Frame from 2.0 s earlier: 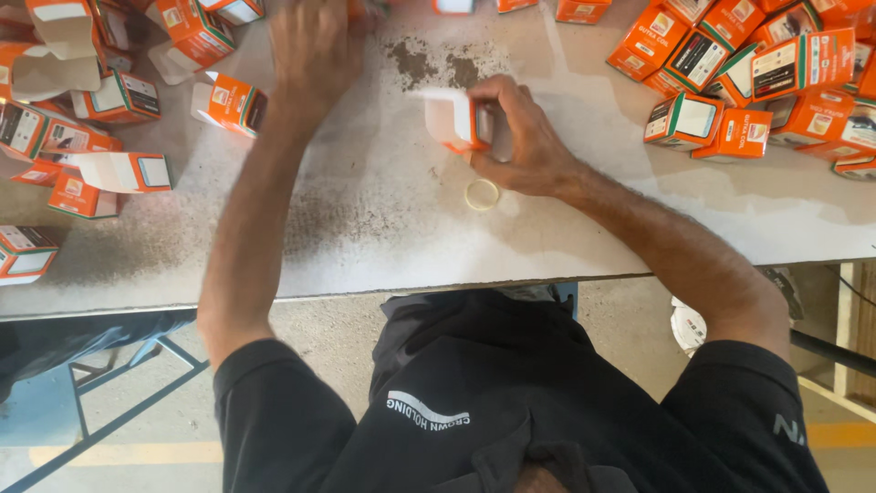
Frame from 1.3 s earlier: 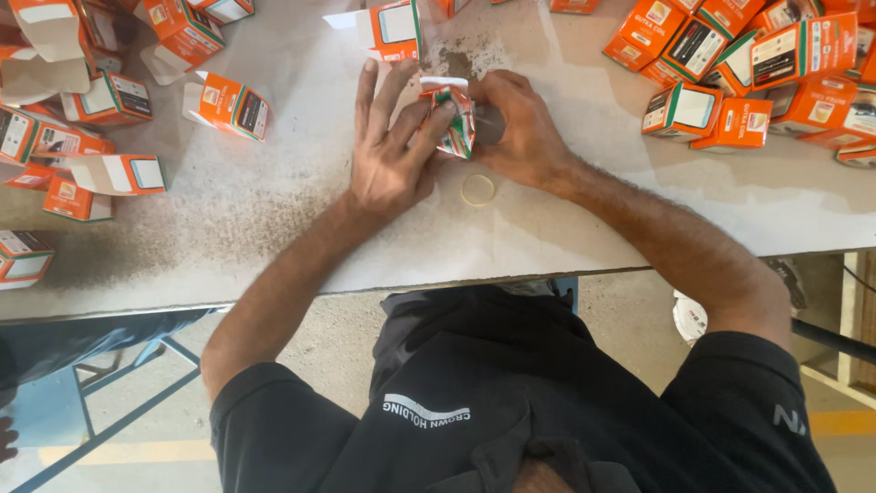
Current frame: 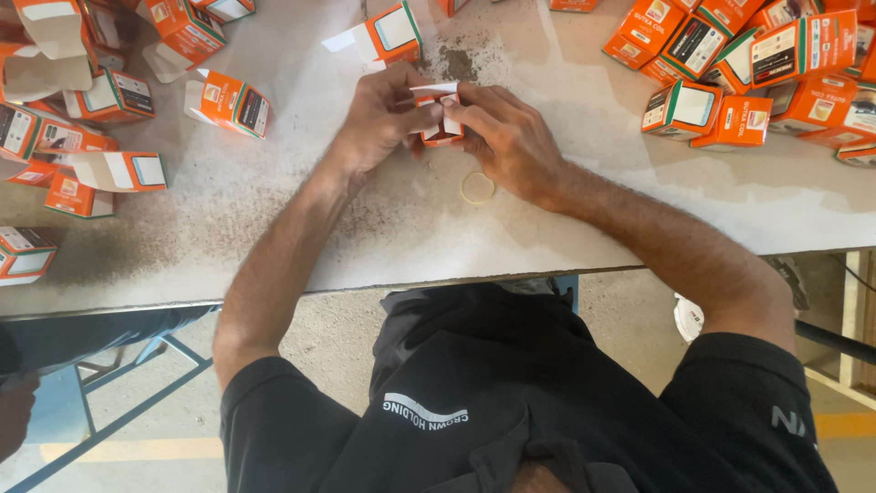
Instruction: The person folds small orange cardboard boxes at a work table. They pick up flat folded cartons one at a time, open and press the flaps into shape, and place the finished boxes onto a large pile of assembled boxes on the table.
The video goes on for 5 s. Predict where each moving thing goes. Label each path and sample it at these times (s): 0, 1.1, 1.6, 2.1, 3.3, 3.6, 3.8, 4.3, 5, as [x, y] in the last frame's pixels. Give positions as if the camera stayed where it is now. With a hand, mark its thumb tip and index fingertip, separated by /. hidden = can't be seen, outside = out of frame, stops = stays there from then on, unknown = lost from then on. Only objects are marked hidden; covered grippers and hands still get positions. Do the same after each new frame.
orange cardboard carton: [439, 118] [510, 23] hidden hidden hidden hidden hidden hidden hidden
orange cardboard carton: [391, 34] [391, 34] [476, 63] [455, 113] [447, 107] [442, 113] [445, 114] [455, 119] hidden
orange cardboard carton: [452, 5] [452, 5] [452, 5] [452, 5] [452, 5] [452, 5] [452, 5] [452, 5] outside
left hand: [438, 109]/[436, 101] [411, 98]/[388, 41] unknown
right hand: [460, 143]/[448, 108] [503, 74]/[519, 17] [470, 107]/[482, 37] [461, 149]/[461, 93] [450, 147]/[458, 85] [454, 147]/[448, 98] [450, 146]/[454, 109] [456, 145]/[483, 102] [566, 51]/outside

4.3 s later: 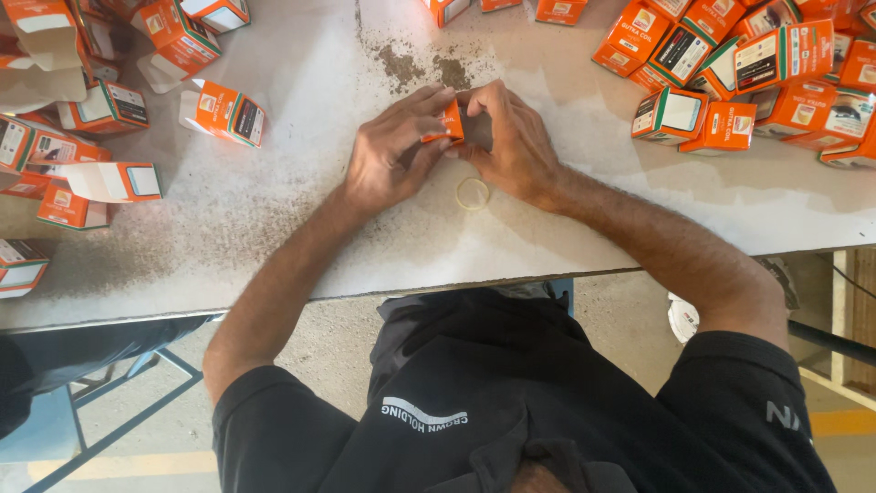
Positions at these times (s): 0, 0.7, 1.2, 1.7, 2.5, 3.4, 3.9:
orange cardboard carton: [446, 10] outside [457, 89] [455, 116] [450, 132] stops
orange and green plastic packet: hidden hidden hidden [357, 14] [447, 134] hidden hidden
left hand: [448, 147]/[439, 129] [495, 4]/outside unknown
right hand: [452, 149]/[478, 106] [559, 56]/outside [464, 127]/[481, 62] [463, 154]/[464, 93] [451, 169]/[452, 108] [451, 160]/[456, 121] [459, 153]/[479, 105]

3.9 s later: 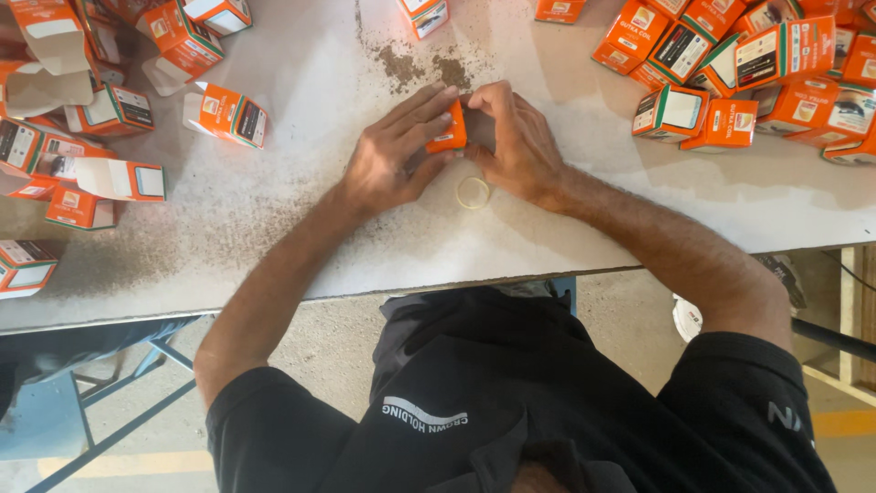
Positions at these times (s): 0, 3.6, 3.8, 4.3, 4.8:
orange cardboard carton: [423, 15] [397, 1] [442, 76] [435, 96] [426, 93]
orange and green plastic packet: hidden [349, 48] [407, 111] [440, 106] [436, 97]
left hand: [450, 155]/[445, 124] [352, 79]/[340, 46] [404, 121]/[386, 114] [432, 114]/[443, 92] [439, 102]/[436, 80]
right hand: [460, 148]/[480, 100] [406, 43]/outside [445, 118]/[474, 76] [447, 136]/[463, 86] [437, 137]/[459, 68]

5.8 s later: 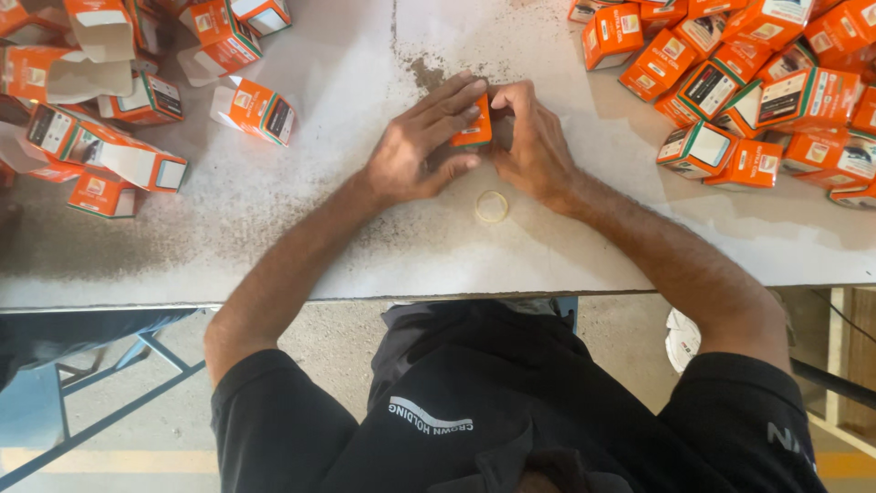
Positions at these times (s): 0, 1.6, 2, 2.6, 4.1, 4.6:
orange cardboard carton: hidden [511, 34] [520, 45] [518, 35] [468, 126] [461, 127]
orange and green plastic packet: hidden hidden [356, 64] [412, 89] [467, 115] [458, 126]
right hand: [476, 143]/[497, 101] [512, 84]/[496, 28] [539, 56]/[517, 39] [539, 60]/[518, 24] [470, 160]/[484, 112] [465, 162]/[477, 105]

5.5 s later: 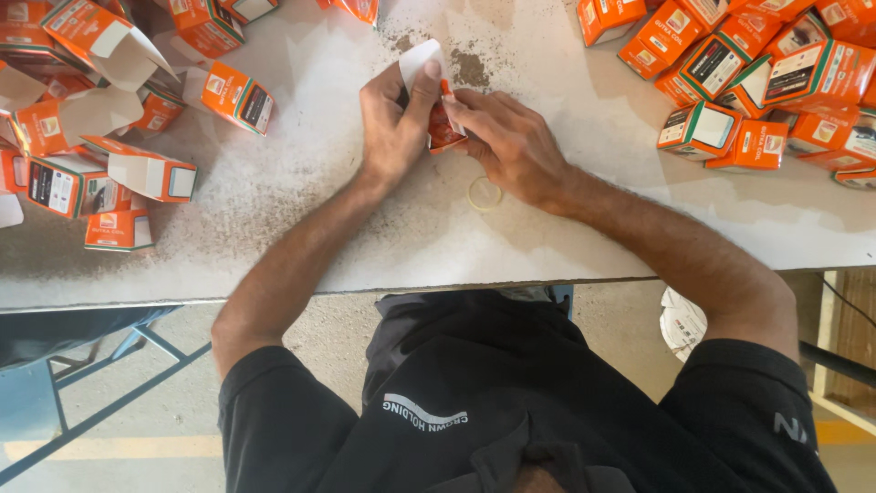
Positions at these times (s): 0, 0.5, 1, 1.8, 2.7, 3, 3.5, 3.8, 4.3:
orange cardboard carton: [441, 115] [441, 120] [456, 119] [539, 6] stops
orange cardboard carton: [237, 97] [237, 97] [237, 97] [248, 81] [484, 110] [476, 97] [452, 110] [442, 107] [455, 110]
orange and green plastic packet: [353, 8] [353, 8] [353, 8] [353, 8] [449, 124] [456, 99] [449, 110] hidden hidden
left hand: [431, 65]/[441, 91] [438, 110]/[437, 103] [453, 142]/[447, 119] [303, 91]/[248, 31] [447, 145]/[440, 125] [453, 137]/[463, 102] [451, 100]/[443, 72] [448, 96]/[446, 69] [446, 106]/[450, 88]
right hand: [459, 150]/[450, 106] [455, 152]/[458, 119] [457, 145]/[475, 94] [473, 108]/[494, 35] [456, 144]/[495, 60] [454, 142]/[489, 61] [453, 145]/[484, 58] [460, 144]/[460, 84] [459, 139]/[462, 101]

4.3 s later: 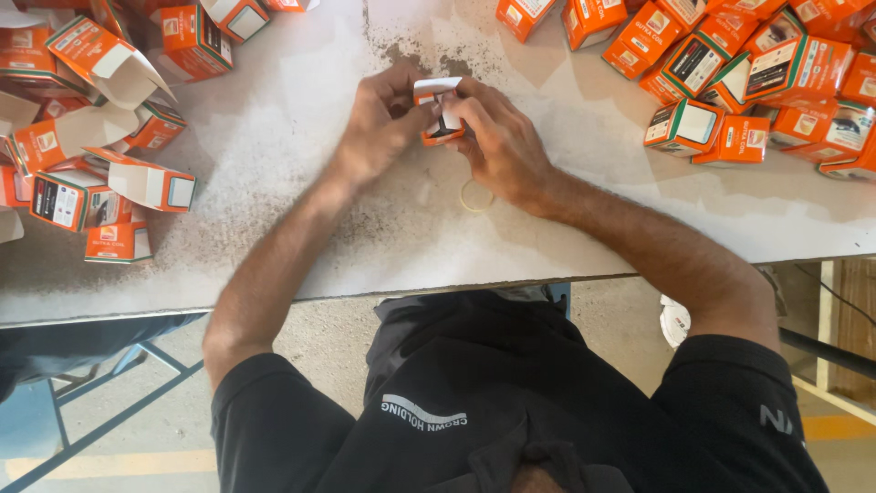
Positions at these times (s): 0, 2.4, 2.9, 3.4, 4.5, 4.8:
orange cardboard carton: hidden [452, 91] [448, 56] [444, 16] [446, 111] [434, 116]
orange and green plastic packet: hidden [379, 81] [368, 111] [324, 110] [444, 126] [432, 117]
left hand: [435, 111]/[439, 94] [387, 94]/[375, 59] [358, 135]/[377, 97] [342, 115]/[330, 102] [440, 147]/[454, 115] [430, 109]/[407, 63]
right hand: [450, 143]/[450, 106] [473, 128]/[469, 65] unknown

